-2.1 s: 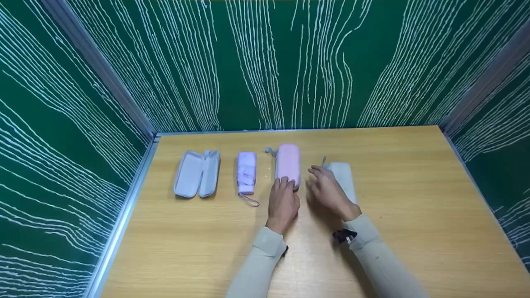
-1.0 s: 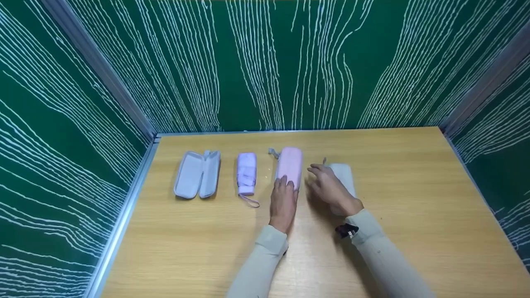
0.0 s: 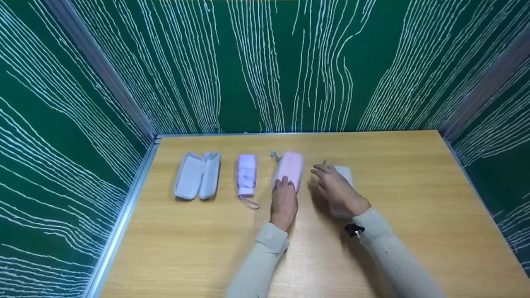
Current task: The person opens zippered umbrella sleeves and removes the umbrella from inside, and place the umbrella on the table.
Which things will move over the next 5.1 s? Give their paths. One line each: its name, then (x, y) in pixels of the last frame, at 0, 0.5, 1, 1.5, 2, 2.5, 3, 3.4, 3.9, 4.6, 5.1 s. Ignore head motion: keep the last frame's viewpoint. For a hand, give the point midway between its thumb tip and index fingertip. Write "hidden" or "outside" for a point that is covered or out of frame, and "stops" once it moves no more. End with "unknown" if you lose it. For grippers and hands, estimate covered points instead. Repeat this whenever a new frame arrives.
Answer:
pink zippered umbrella case: (289, 175) (289, 177) (289, 178) (289, 179) (289, 180) (287, 182) (286, 183) (286, 183) (286, 186) (287, 188) (287, 190)
right hand: (324, 175) (326, 175) (326, 172) (324, 172) (322, 171) (321, 169) (321, 169) (318, 169) (317, 167) (314, 168) (310, 168)

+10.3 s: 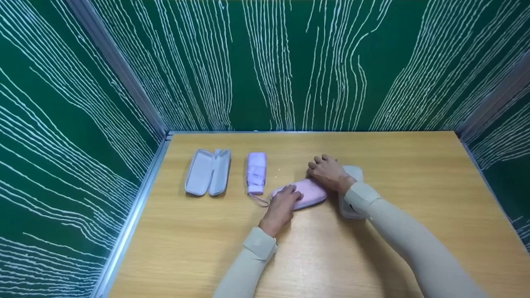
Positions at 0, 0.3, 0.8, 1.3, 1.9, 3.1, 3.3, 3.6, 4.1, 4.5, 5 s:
right hand: (325, 173) (327, 173) (333, 174) (338, 177) (340, 182) (341, 184) (342, 184) (341, 182) (343, 184) (342, 187) (343, 191)

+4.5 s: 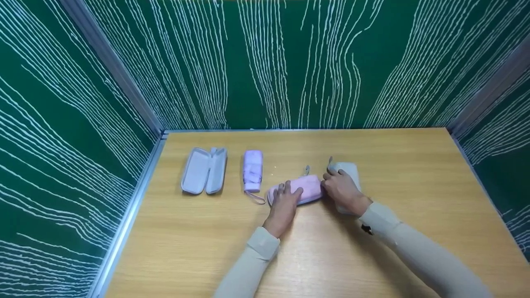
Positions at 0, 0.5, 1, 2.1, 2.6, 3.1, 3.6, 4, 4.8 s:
right hand: (338, 184) (338, 187) (337, 188) (334, 192) (334, 192) (330, 195) stops

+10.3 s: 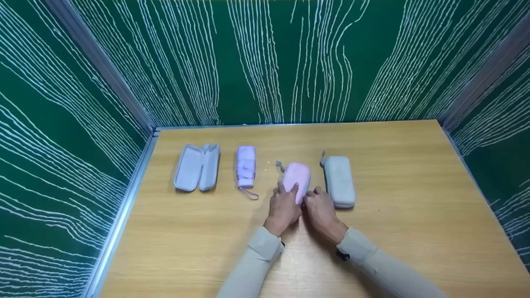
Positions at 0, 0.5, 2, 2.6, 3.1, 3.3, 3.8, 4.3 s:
right hand: (318, 199) (318, 199) (321, 200) (323, 200) (321, 205) (321, 208) (324, 208) (328, 208)

